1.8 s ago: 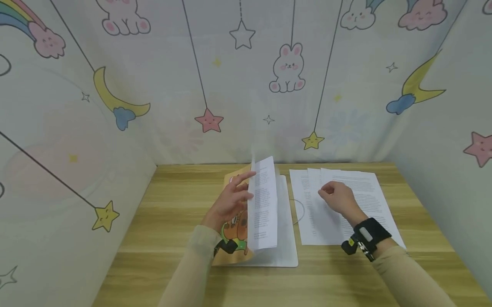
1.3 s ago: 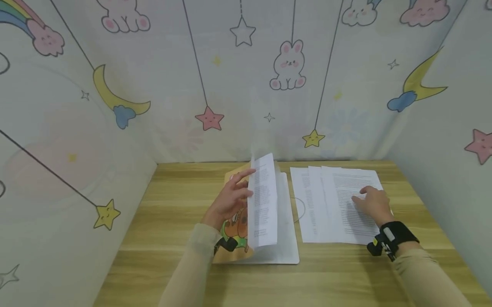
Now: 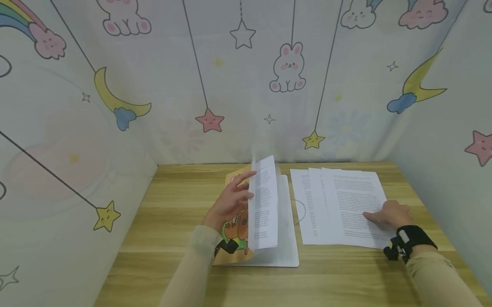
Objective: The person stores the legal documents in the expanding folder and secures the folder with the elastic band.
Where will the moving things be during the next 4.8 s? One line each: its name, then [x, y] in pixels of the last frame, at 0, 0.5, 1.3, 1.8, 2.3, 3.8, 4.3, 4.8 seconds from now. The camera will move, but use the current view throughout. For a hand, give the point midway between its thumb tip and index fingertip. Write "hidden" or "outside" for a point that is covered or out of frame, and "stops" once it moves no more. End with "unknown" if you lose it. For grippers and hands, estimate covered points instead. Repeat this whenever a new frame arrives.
white printed document: [361, 207] [361, 206] [361, 206] [361, 206] [360, 205] [360, 207] [361, 205] [356, 198]
right hand: [373, 212] [371, 212] [370, 213] [369, 213] [368, 211] [381, 207] [385, 206] [381, 202]

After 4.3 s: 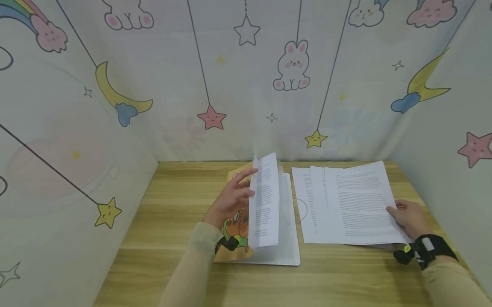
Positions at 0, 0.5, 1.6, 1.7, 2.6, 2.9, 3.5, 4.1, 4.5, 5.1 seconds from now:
white printed document: [363, 205] [357, 198] [336, 186] [334, 185] [320, 187] [320, 190] [314, 197] [311, 199] [308, 199] [300, 199]
right hand: [386, 206] [383, 202] [358, 187] [355, 186] [340, 186] [339, 188] [332, 190] [329, 191] [326, 191] [320, 191]

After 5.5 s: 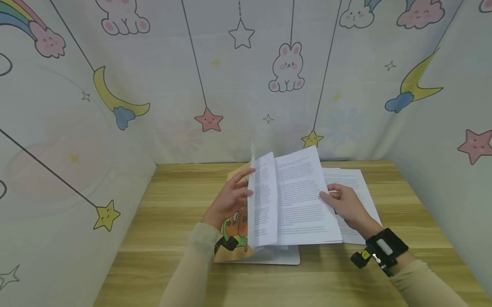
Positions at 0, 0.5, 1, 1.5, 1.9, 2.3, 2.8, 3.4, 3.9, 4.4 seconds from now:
white printed document: [294, 199] [294, 200] [290, 201] [286, 201] [284, 201] [282, 202] stops
right hand: [314, 191] [316, 190] [312, 195] [308, 195] [305, 196] [303, 196] [299, 197] [294, 199] [290, 198] [287, 198]

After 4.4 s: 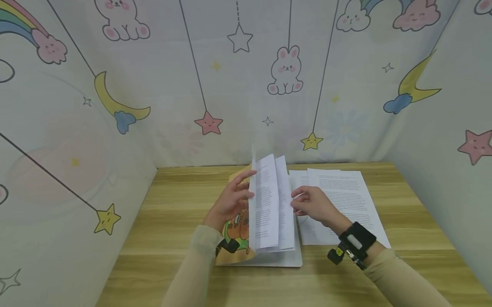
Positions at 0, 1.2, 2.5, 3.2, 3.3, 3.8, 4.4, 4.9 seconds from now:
right hand: [287, 199] [282, 201] [278, 203] [278, 204] [278, 205] [278, 204] [284, 200] [297, 197]

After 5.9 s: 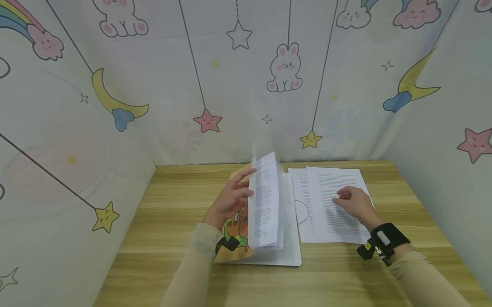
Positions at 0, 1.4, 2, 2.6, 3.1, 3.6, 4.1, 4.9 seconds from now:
right hand: [329, 197] [359, 210] stops

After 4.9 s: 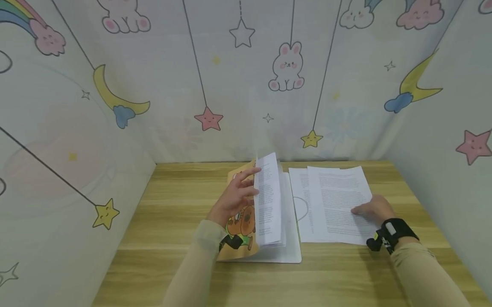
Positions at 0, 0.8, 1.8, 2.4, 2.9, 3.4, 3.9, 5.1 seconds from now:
white printed document: [344, 204] [346, 205] [350, 195] [344, 195] [333, 192] [324, 193] [320, 195] [310, 201]
right hand: [358, 208] [367, 204] [376, 196] [367, 193] [353, 189] [344, 190] [340, 190] [328, 195]

